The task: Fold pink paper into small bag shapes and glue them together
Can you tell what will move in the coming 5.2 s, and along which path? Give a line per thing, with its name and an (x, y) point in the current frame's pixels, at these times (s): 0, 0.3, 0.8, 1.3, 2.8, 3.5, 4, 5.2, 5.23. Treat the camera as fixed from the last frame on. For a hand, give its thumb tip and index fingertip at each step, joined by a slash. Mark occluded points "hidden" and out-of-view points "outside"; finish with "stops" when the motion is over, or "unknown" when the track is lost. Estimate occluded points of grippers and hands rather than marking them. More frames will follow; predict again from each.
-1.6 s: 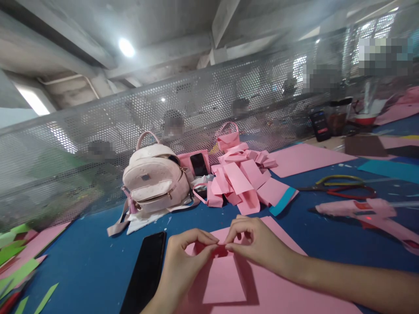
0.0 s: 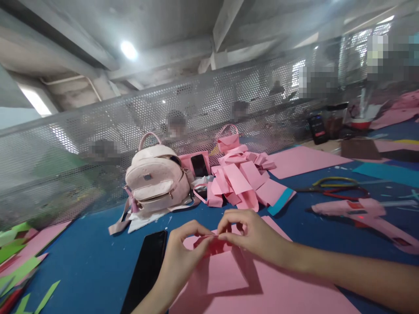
folded pink paper bag: (226, 264) (226, 268) (222, 248) (234, 264) (233, 261) (233, 258) (232, 257) (233, 262) (233, 262)
left hand: (212, 233)/(215, 242) (211, 231)/(215, 227) (209, 225)/(208, 238) (218, 233)/(218, 253) (213, 233)/(211, 235) (211, 238)/(211, 218) (206, 237)/(210, 220) (210, 242)/(220, 228) (210, 242)/(220, 228)
right hand: (220, 234)/(221, 239) (220, 225)/(223, 231) (226, 221)/(229, 221) (221, 231)/(225, 239) (221, 239)/(216, 238) (218, 235)/(209, 235) (217, 232)/(208, 234) (217, 238)/(215, 234) (217, 238)/(215, 233)

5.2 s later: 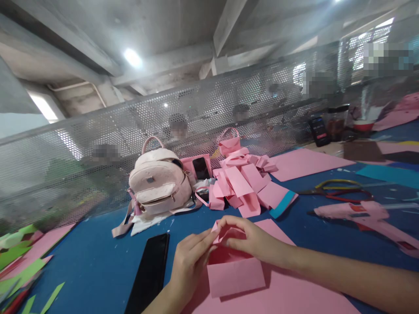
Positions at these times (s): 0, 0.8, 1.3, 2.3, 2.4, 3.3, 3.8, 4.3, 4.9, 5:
folded pink paper bag: (234, 264) (233, 263) (236, 273) (237, 278) (238, 280) (245, 284) (244, 279) (240, 270) stops
left hand: (212, 244)/(222, 231) (215, 234)/(220, 226) (219, 237)/(215, 246) (220, 251)/(214, 244) (221, 253)/(212, 245) (222, 271)/(217, 263) (218, 245)/(219, 247) (220, 243)/(227, 230) (213, 246)/(226, 227) (213, 247)/(226, 227)
right hand: (218, 241)/(217, 235) (219, 236)/(224, 239) (219, 248)/(223, 251) (221, 249)/(220, 243) (223, 249)/(221, 244) (231, 257)/(223, 265) (227, 243)/(229, 245) (222, 236)/(227, 240) (220, 245)/(217, 247) (219, 246)/(217, 247)

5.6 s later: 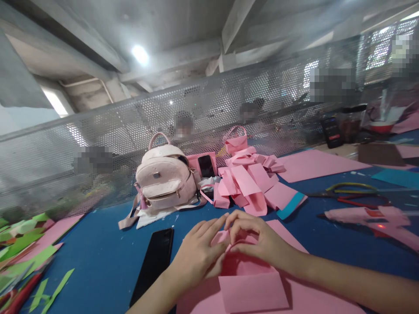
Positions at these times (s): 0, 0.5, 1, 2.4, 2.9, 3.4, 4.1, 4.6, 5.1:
folded pink paper bag: (250, 279) (250, 278) (254, 277) (247, 272) (247, 274) (247, 276) (255, 281) (253, 272) (254, 266)
left hand: (219, 249)/(228, 245) (228, 250)/(234, 239) (227, 247)/(233, 246) (221, 243)/(228, 238) (224, 246)/(232, 242) (221, 251)/(233, 255) (226, 251)/(235, 260) (227, 248)/(234, 244) (225, 248)/(229, 249)
right hand: (227, 249)/(233, 247) (228, 241)/(232, 243) (229, 234)/(236, 240) (227, 241)/(228, 245) (226, 245)/(224, 246) (226, 245)/(230, 242) (229, 235)/(232, 243) (230, 233)/(234, 237) (231, 230)/(235, 236)

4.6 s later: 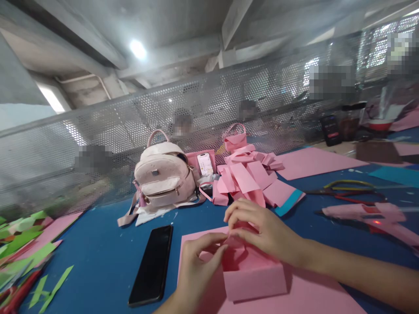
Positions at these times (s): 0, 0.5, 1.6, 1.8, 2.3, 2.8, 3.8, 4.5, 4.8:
folded pink paper bag: (251, 268) (253, 261) (253, 263) (253, 263) (251, 263) (248, 260) (247, 275) (243, 270) (245, 266)
left hand: (225, 244)/(233, 241) (224, 245)/(228, 246) (232, 244)/(231, 247) (235, 247)/(231, 247) (232, 251)/(230, 249) (223, 240)/(224, 243) (239, 254)/(224, 261) (235, 263)/(229, 270) (234, 260)/(226, 271)
right hand: (229, 229)/(232, 234) (230, 227)/(233, 232) (230, 235)/(227, 235) (230, 241)/(228, 239) (237, 234)/(227, 238) (233, 225)/(226, 226) (232, 255)/(234, 259) (238, 251)/(243, 257) (235, 243)/(244, 248)

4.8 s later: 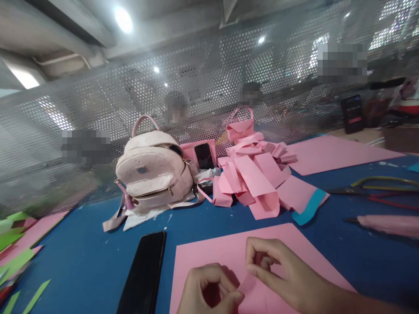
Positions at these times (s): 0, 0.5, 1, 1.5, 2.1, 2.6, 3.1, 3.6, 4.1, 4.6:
folded pink paper bag: (259, 300) (249, 291) outside outside (252, 303) (237, 265) (241, 271) (236, 268) (232, 263) (231, 271)
left hand: (244, 290)/(232, 304) (232, 263)/(226, 275) (249, 285)/(219, 312) (246, 286)/outside (234, 269)/(234, 288) (222, 264)/(227, 243) (232, 297)/(238, 263) (229, 282)/(226, 242) (230, 285)/(220, 235) (219, 279)/(227, 245)
right hand: (244, 265)/(256, 272) (239, 251)/(248, 264) (241, 286)/(258, 292) (240, 289)/(265, 296) (241, 260)/(253, 264) (248, 240)/(237, 238) (250, 276)/(241, 259) (246, 279)/(232, 244) (248, 273)/(229, 236) (248, 269)/(235, 253)

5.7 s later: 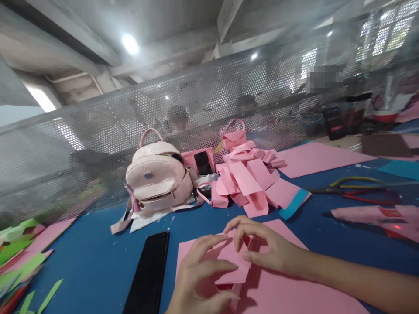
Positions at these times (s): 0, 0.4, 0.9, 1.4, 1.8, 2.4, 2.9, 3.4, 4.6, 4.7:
folded pink paper bag: (230, 260) (228, 251) (226, 248) (225, 249) (225, 248) (227, 252) (237, 283) (237, 298) (231, 289) (230, 289)
left hand: (242, 301)/(239, 268) (227, 274)/(240, 268) (223, 266)/(230, 265) (219, 257)/(222, 238) (220, 257)/(222, 237) (218, 249)/(220, 236) (217, 246)/(220, 261) (237, 268)/(222, 285) (234, 266)/(217, 282) (233, 266)/(219, 284)
right hand: (240, 257)/(236, 251) (236, 253)/(226, 229) (235, 252)/(230, 231) (234, 251)/(231, 232) (235, 250)/(230, 233) (235, 251)/(227, 228) (234, 240)/(239, 247) (235, 255)/(230, 264) (254, 279)/(255, 267) (253, 280)/(254, 273)

